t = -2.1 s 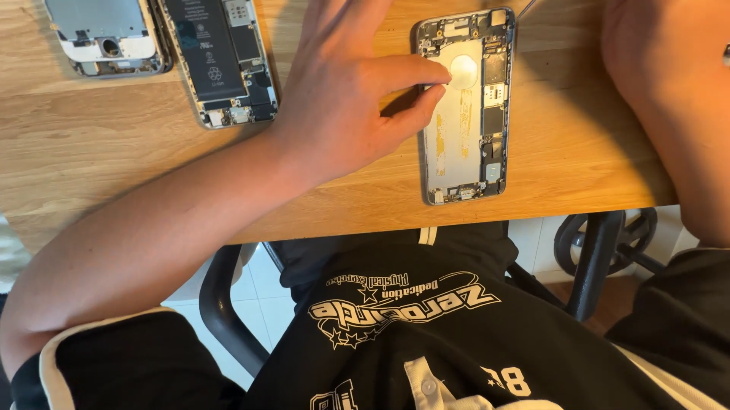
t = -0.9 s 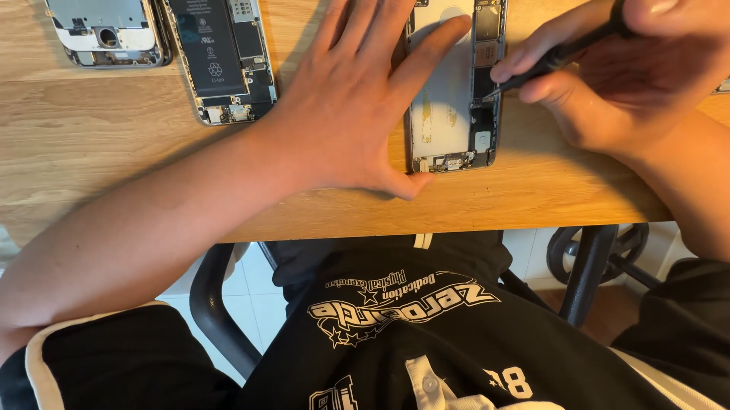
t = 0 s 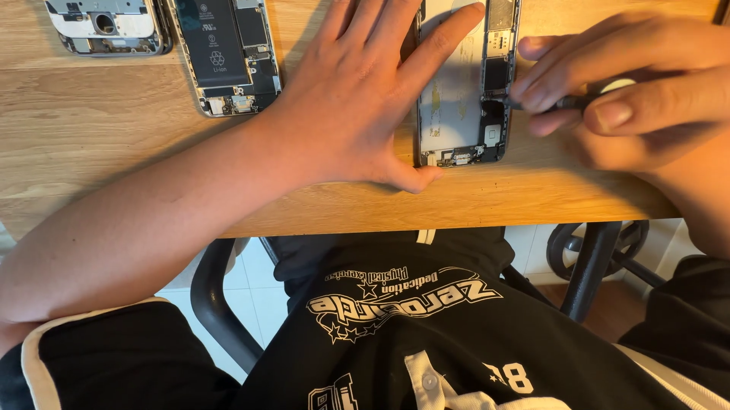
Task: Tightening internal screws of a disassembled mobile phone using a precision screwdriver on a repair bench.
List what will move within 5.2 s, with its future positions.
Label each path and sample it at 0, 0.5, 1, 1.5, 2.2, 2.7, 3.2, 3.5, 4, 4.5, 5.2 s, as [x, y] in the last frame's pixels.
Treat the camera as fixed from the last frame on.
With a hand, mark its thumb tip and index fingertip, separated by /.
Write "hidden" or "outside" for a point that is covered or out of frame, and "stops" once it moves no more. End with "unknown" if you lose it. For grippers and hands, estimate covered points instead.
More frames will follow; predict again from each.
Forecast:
black precision screwdriver: [565, 102] [560, 95] [563, 98] [577, 25] [587, 52] [577, 53] [576, 80] [569, 87] [566, 81] [572, 87] [598, 47]
left hand: [431, 179]/[475, 4] [431, 185]/[474, 5] [431, 186]/[475, 5] [477, 127]/[473, 67] [441, 29]/[440, 44] [439, 83]/[486, 66] [436, 109]/[482, 80] [440, 105]/[488, 78] [436, 103]/[484, 79] [438, 111]/[489, 78] [477, 120]/[499, 68]
right hand: [575, 130]/[547, 110] [528, 127]/[597, 103] [549, 111]/[587, 106] [566, 40]/[564, 28] [533, 98]/outside [527, 102]/[629, 18] [589, 108]/[559, 85] [555, 120]/[590, 99] [540, 116]/[610, 81] [579, 107]/[588, 96] [540, 76]/[563, 59]

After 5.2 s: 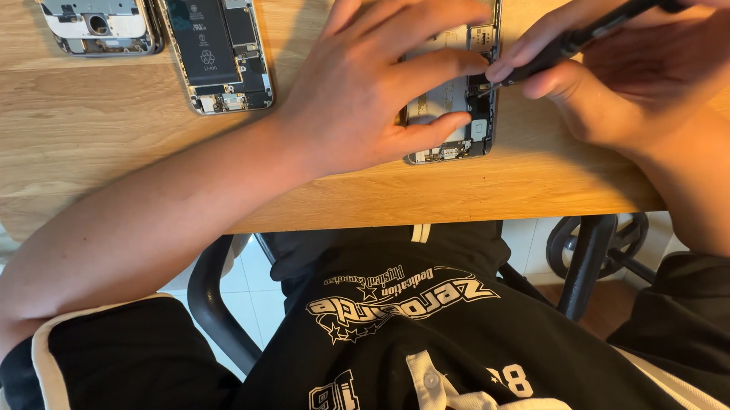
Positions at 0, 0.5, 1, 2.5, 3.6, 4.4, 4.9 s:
black precision screwdriver: [576, 40] [580, 29] [535, 79] [530, 124] [523, 115] [539, 74] [558, 40]
left hand: [466, 115]/[484, 64] [447, 68]/[439, 75] [432, 79]/[454, 48] [439, 109]/[467, 109] [428, 127]/[459, 106] [434, 113]/[464, 103] [467, 91]/[457, 85]
right hand: [523, 69]/[544, 53] [541, 55]/[540, 48] [501, 127]/[567, 55] [561, 159]/[524, 141] [501, 142]/[553, 130] [520, 93]/[544, 59] [530, 61]/[544, 38]

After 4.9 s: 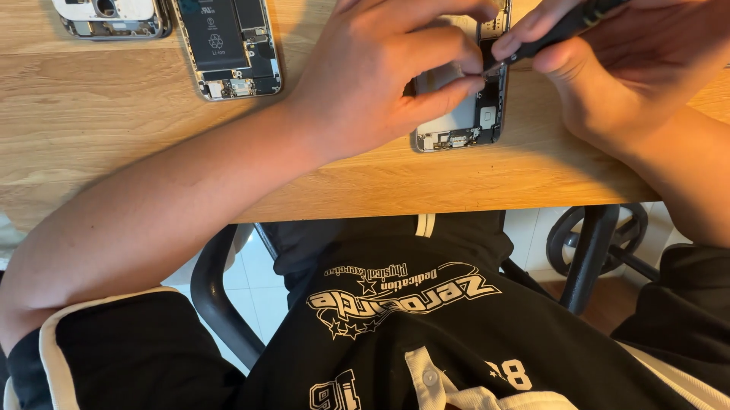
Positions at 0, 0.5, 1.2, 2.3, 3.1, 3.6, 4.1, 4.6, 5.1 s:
black precision screwdriver: [570, 23] [532, 86] [519, 125] [535, 152] [526, 144] [519, 140] [511, 114] [540, 37] [512, 114]
left hand: [476, 78]/[467, 70] [448, 76]/[468, 41] [450, 98]/[458, 86] [433, 87]/[463, 83] [447, 88]/[465, 80] [443, 89]/[470, 81] [443, 91]/[466, 85] [468, 87]/[460, 78] [446, 80]/[463, 45]
right hand: [542, 43]/[556, 21] [517, 123]/[584, 41] [528, 159]/[498, 131] [569, 188]/[493, 157] [545, 185]/[541, 169] [519, 180]/[538, 163] [526, 130]/[532, 115] [525, 39]/[519, 51] [496, 147]/[531, 100]

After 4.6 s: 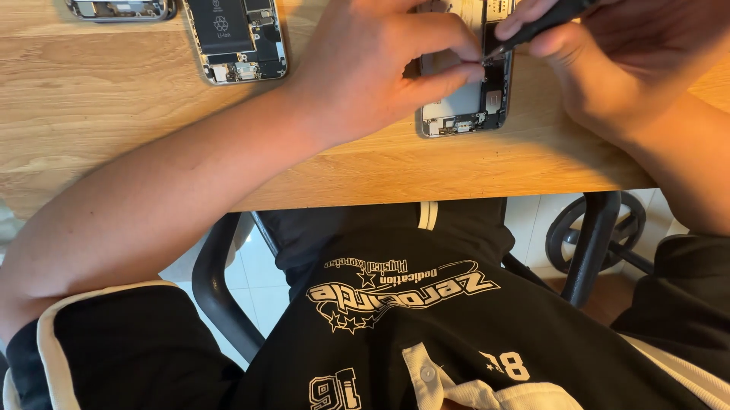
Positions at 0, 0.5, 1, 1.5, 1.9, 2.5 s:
black precision screwdriver: [552, 18] [522, 96] [519, 105] [516, 129] [521, 129] [512, 102]
left hand: [478, 70]/[470, 62] [455, 66]/[473, 29] [450, 72]/[457, 77] [427, 73]/[452, 76] [420, 63]/[439, 81] [450, 78]/[455, 79]
right hand: [537, 19]/[529, 34] [505, 131]/[544, 80] [508, 141]/[529, 109] [510, 173]/[541, 149] [528, 158]/[538, 152] [517, 125]/[530, 101]

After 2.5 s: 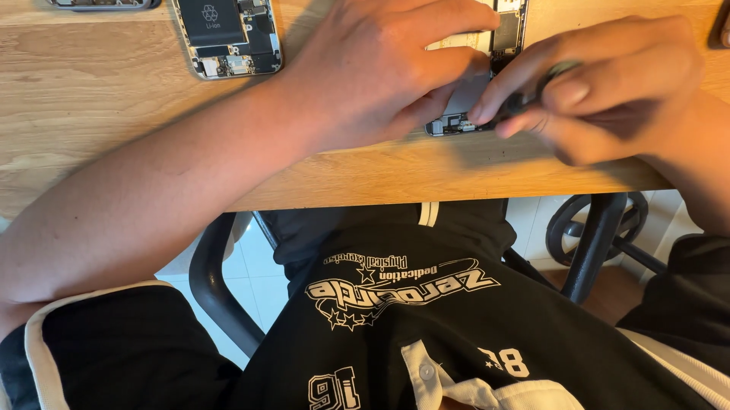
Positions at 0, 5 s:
black precision screwdriver: [525, 101] [560, 44]
right hand: [529, 124]/[546, 102] [534, 70]/[548, 35]

